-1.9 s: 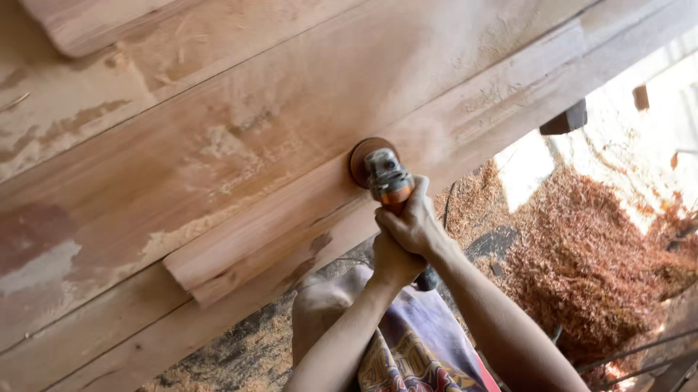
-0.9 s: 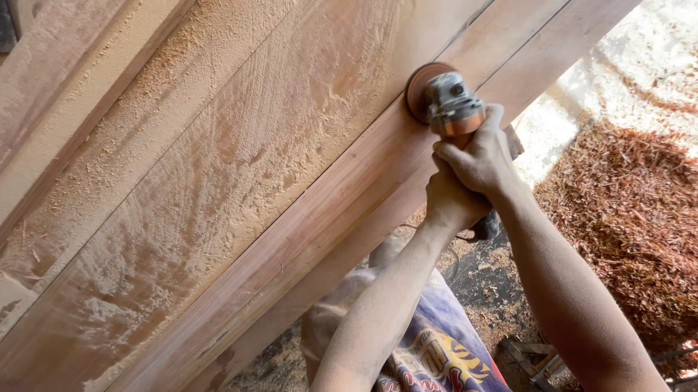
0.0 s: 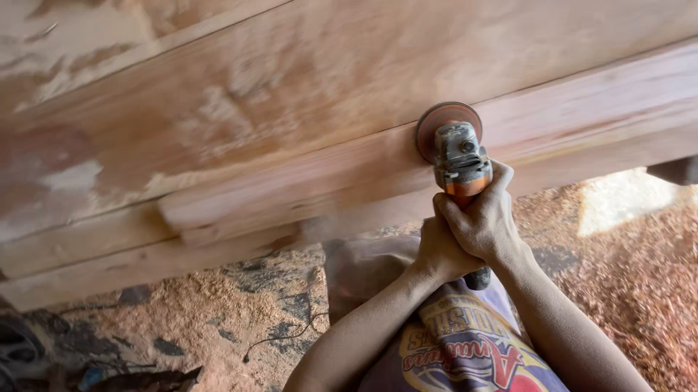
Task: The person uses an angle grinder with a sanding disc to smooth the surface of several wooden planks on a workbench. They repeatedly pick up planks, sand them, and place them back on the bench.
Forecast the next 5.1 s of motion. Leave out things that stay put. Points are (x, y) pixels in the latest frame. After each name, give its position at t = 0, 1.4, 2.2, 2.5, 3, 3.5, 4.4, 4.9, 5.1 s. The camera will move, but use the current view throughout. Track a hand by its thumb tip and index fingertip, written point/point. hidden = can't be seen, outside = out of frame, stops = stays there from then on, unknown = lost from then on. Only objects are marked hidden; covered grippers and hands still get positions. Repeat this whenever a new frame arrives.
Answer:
orange and black angle grinder with sanding disc: (464, 194) (266, 245) (294, 253) (397, 234) (301, 230) (230, 248) (551, 200) (363, 203) (346, 213)
left hand: (499, 246)/(469, 202) (309, 291)/(291, 241) (339, 307)/(320, 248) (416, 299)/(398, 226) (338, 288)/(324, 235) (291, 281)/(274, 245) (555, 276)/(547, 206) (403, 253)/(380, 211) (396, 237)/(383, 210)
right hand: (441, 196)/(487, 162) (226, 254)/(252, 222) (255, 265)/(284, 235) (352, 224)/(393, 207) (250, 238)/(283, 211) (203, 264)/(219, 221) (524, 189)/(580, 173) (352, 220)/(392, 180) (343, 225)/(374, 185)

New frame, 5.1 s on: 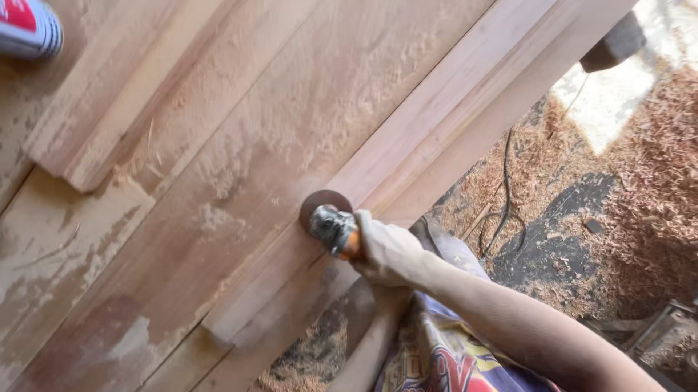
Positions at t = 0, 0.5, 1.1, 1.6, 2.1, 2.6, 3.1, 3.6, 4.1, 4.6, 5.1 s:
orange and black angle grinder with sanding disc: (351, 246) (518, 84) (592, 27) (566, 69) (479, 122) (659, 20) (364, 295) (297, 360) (334, 322) (317, 338) (353, 304)
left hand: (409, 243)/(387, 228) (572, 140)/(531, 113) (614, 83)/(577, 62) (613, 120)/(584, 96) (557, 135)/(533, 124) (660, 116)/(606, 38) (414, 327)/(342, 292) (343, 358)/(305, 345) (384, 337)/(344, 312) (366, 348)/(332, 326) (404, 335)/(366, 294)
right hand: (347, 254)/(355, 209) (502, 77)/(540, 28) (587, 1)/outside (565, 62)/(586, 33) (502, 110)/(506, 68) (647, 3)/outside (355, 291)/(345, 274) (264, 373)/(292, 372) (307, 327)/(318, 329) (286, 354)/(296, 349) (324, 306)/(322, 305)

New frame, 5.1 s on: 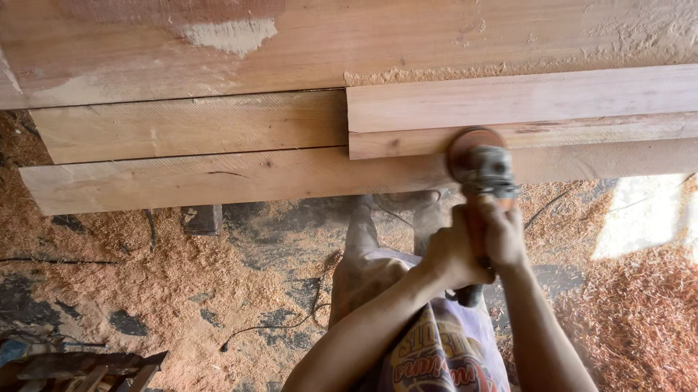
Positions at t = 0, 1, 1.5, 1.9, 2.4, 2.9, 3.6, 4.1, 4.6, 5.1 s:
orange and black angle grinder with sanding disc: (482, 210) (485, 207) (669, 201) (576, 208) (409, 205) (478, 207) outside (649, 196) (404, 197) (486, 201)
left hand: (491, 273)/(474, 213) (527, 266)/(485, 215) (665, 264)/(629, 206) (573, 270)/(559, 215) (445, 253)/(400, 207) (509, 262)/(472, 209) outside (649, 257)/(604, 202) (455, 232)/(401, 198) (535, 249)/(480, 208)
right hand: (480, 187)/(464, 186) (475, 201)/(470, 198) (690, 172)/(662, 178) (593, 188)/(576, 187) (389, 203)/(395, 200) (466, 201)/(462, 193) outside (678, 173)/(653, 173) (377, 198)/(394, 195) (470, 196)/(475, 199)

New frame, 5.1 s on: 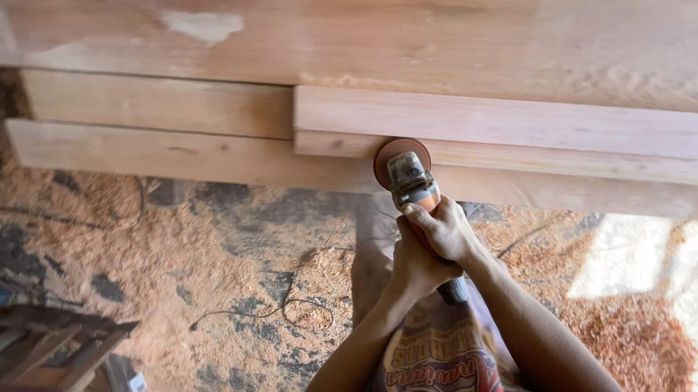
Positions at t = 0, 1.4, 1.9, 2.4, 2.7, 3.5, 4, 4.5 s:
orange and black angle grinder with sanding disc: (422, 211) outside outside (652, 244) (548, 222) outside outside (661, 368)
left hand: (462, 264)/(419, 218) outside outside (667, 298)/(646, 247) (584, 274)/(557, 229) outside (553, 193)/(618, 150) (499, 164)/(564, 93)
right hand: (400, 203)/(413, 209) outside outside (672, 241)/(656, 227) (557, 229)/(551, 214) outside outside (653, 356)/(661, 348)

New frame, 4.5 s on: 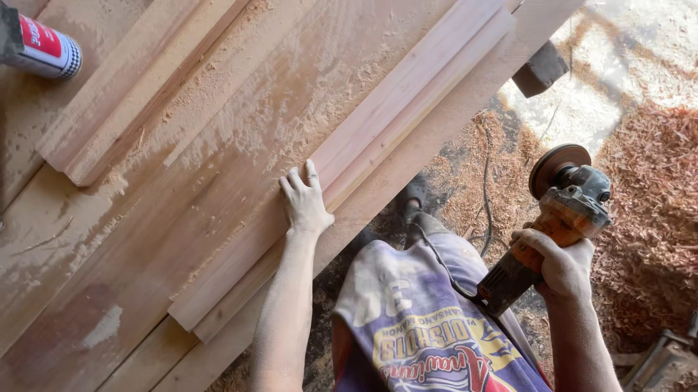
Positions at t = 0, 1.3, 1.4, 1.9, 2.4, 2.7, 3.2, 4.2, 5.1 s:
orange and black angle grinder with sanding disc: (548, 233) (559, 162) (555, 160) (504, 166) (327, 292) (271, 341) (306, 318) (244, 358) (444, 235)
long pale wooden plank with stepped edge: (344, 169) (351, 149) (358, 143) (358, 156) (267, 254) (275, 251) (271, 249) (270, 256) (292, 233)
left hand: (329, 216)/(304, 157) (316, 197)/(298, 171) (323, 209)/(303, 183) (327, 213)/(305, 191) (233, 327)/(176, 323) (240, 304)/(209, 291) (226, 312)/(206, 299) (229, 313)/(208, 301) (237, 310)/(211, 305)
right hand: (530, 233)/(538, 217) (541, 159)/(542, 147) (540, 156)/(541, 142) (491, 176)/(493, 159) (323, 305)/(315, 280) (273, 354)/(258, 310) (299, 329)/(306, 293) (248, 374)/(240, 329) (432, 238)/(471, 206)

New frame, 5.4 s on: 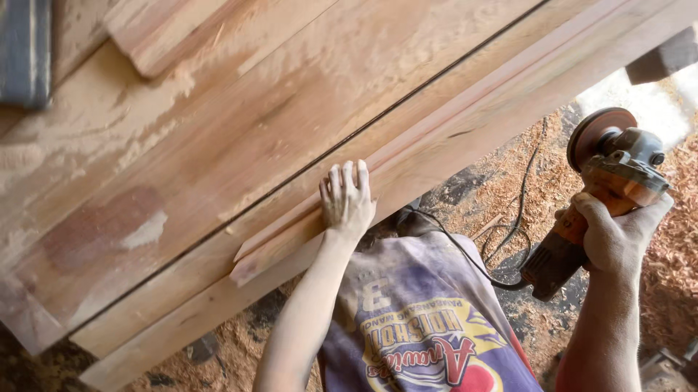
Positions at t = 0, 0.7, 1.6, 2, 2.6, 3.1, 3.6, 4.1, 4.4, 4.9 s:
orange and black angle grinder with sanding disc: (594, 204) (620, 224) (424, 200) (404, 205) (578, 110) outside (632, 102) (420, 176) (406, 192) (604, 76)
long pale wooden plank with stepped edge: (442, 136) (443, 105) (383, 133) (367, 149) (411, 122) (434, 108) (436, 96) (395, 120) (396, 124) (411, 111)
left hand: (371, 195)/(360, 168) (354, 177)/(332, 158) (268, 232)/(253, 204) (262, 228)/(258, 211) (256, 237)/(246, 211) (273, 231)/(259, 210) (283, 231)/(273, 200) (303, 195)/(291, 162) (308, 188)/(304, 177) (299, 216)/(291, 185)
right hand: (583, 201)/(642, 184) (616, 215)/(669, 215) (409, 211)/(442, 157) (397, 220)/(415, 177) (555, 112)/(611, 71) (687, 20)/outside (613, 119)/(677, 69) (407, 188)/(428, 137) (403, 205)/(411, 151) (584, 80)/(640, 25)

